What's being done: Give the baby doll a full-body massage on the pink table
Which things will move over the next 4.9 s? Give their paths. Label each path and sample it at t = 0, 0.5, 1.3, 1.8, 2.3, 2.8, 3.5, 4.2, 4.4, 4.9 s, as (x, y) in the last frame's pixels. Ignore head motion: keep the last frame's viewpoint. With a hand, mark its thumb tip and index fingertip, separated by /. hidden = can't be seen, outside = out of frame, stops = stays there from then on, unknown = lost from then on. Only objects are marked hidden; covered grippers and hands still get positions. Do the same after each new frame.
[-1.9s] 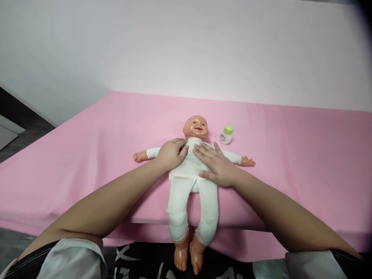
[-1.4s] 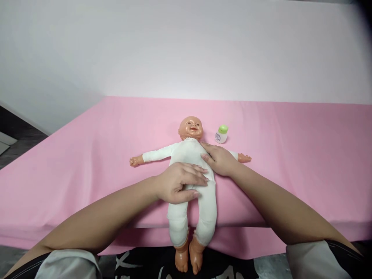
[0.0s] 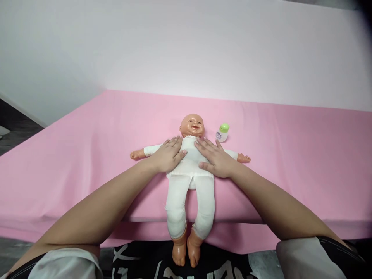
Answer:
left hand: (187, 151)/(182, 140) (200, 197)/(213, 181) (187, 156)/(182, 139) (187, 156)/(183, 139) (196, 168)/(197, 145) (196, 165)/(192, 142) (186, 151)/(183, 138) (151, 154)/(152, 146) (147, 150)/(146, 143) (147, 142)/(145, 133)
right hand: (195, 166)/(194, 144) (203, 152)/(199, 140) (198, 171)/(189, 157) (195, 175)/(186, 156) (202, 158)/(206, 141) (202, 157)/(207, 141) (193, 180)/(185, 155) (244, 163)/(235, 155) (245, 162)/(239, 157) (241, 148)/(240, 141)

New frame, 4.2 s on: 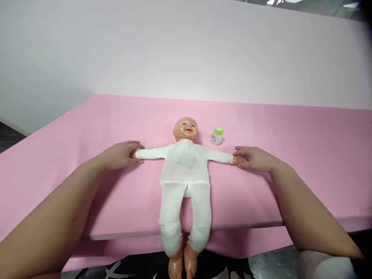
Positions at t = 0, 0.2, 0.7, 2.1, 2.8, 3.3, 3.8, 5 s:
left hand: (143, 161)/(145, 152) (139, 157)/(138, 149) (139, 148)/(137, 139) (138, 146)/(139, 142) (137, 145)/(139, 142) (138, 142)/(137, 144) (138, 146)/(139, 142) (139, 145)/(139, 144)
right hand: (240, 165)/(231, 157) (240, 164)/(234, 159) (236, 150)/(235, 143) (232, 145)/(232, 143) (232, 144)/(231, 144) (231, 144)/(234, 148) (233, 146)/(231, 143) (231, 151)/(234, 149)

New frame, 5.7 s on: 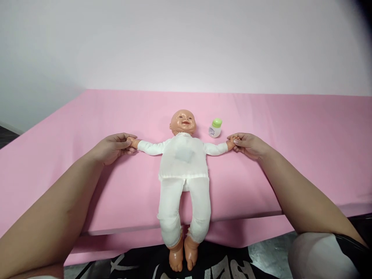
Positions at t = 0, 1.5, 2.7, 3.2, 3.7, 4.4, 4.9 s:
left hand: (134, 143)/(136, 139) (136, 141)/(136, 142) (171, 162)/(184, 155) (154, 139)/(151, 136) (155, 140)/(151, 135) (161, 146)/(161, 139) (153, 139)/(151, 138)
right hand: (232, 141)/(230, 140) (230, 134)/(231, 141) (204, 159)/(194, 157) (219, 134)/(223, 127) (221, 136)/(229, 125) (216, 138)/(220, 126) (222, 134)/(229, 124)

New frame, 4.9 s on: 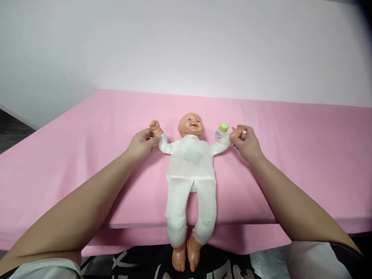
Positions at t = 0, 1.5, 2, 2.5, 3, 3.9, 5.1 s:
left hand: (162, 139)/(160, 138) (176, 157)/(178, 148) (167, 142)/(165, 139) (164, 138)/(161, 136) (178, 158)/(183, 148) (167, 140)/(164, 136) (168, 144)/(166, 137)
right hand: (228, 138)/(236, 129) (213, 156)/(210, 146) (227, 137)/(232, 128) (230, 134)/(236, 129) (210, 155)/(205, 146) (226, 136)/(234, 129) (226, 139)/(231, 129)

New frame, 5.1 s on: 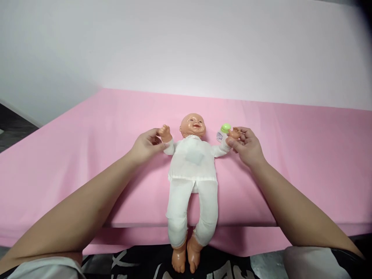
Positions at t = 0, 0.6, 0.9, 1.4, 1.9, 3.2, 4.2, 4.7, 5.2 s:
left hand: (170, 145)/(168, 137) (172, 147)/(171, 140) (155, 135)/(148, 129) (170, 209)/(189, 219) (178, 191)/(195, 191) (195, 218)/(199, 206) (195, 223)/(205, 216) (192, 194)/(199, 164) (193, 202)/(202, 180)
right hand: (228, 141)/(233, 130) (222, 145)/(223, 131) (233, 139)/(237, 134) (230, 141)/(234, 136) (235, 135)/(242, 129) (235, 141)/(239, 135) (234, 138)/(239, 132) (225, 141)/(230, 130) (227, 138)/(230, 127)

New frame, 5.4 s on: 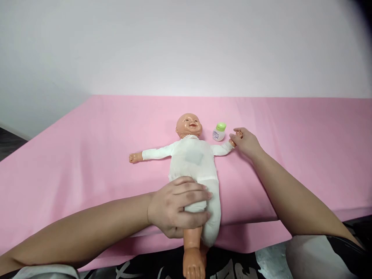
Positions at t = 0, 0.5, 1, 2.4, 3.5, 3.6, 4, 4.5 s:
left hand: (196, 229)/(209, 214) (190, 184)/(192, 160) (195, 208)/(202, 192) (196, 224)/(207, 212) (197, 223)/(206, 206) (198, 227)/(207, 215) (191, 194)/(197, 174) (196, 206)/(204, 187)
right hand: (230, 134)/(233, 130) (219, 141)/(219, 129) (221, 139)/(221, 130) unknown

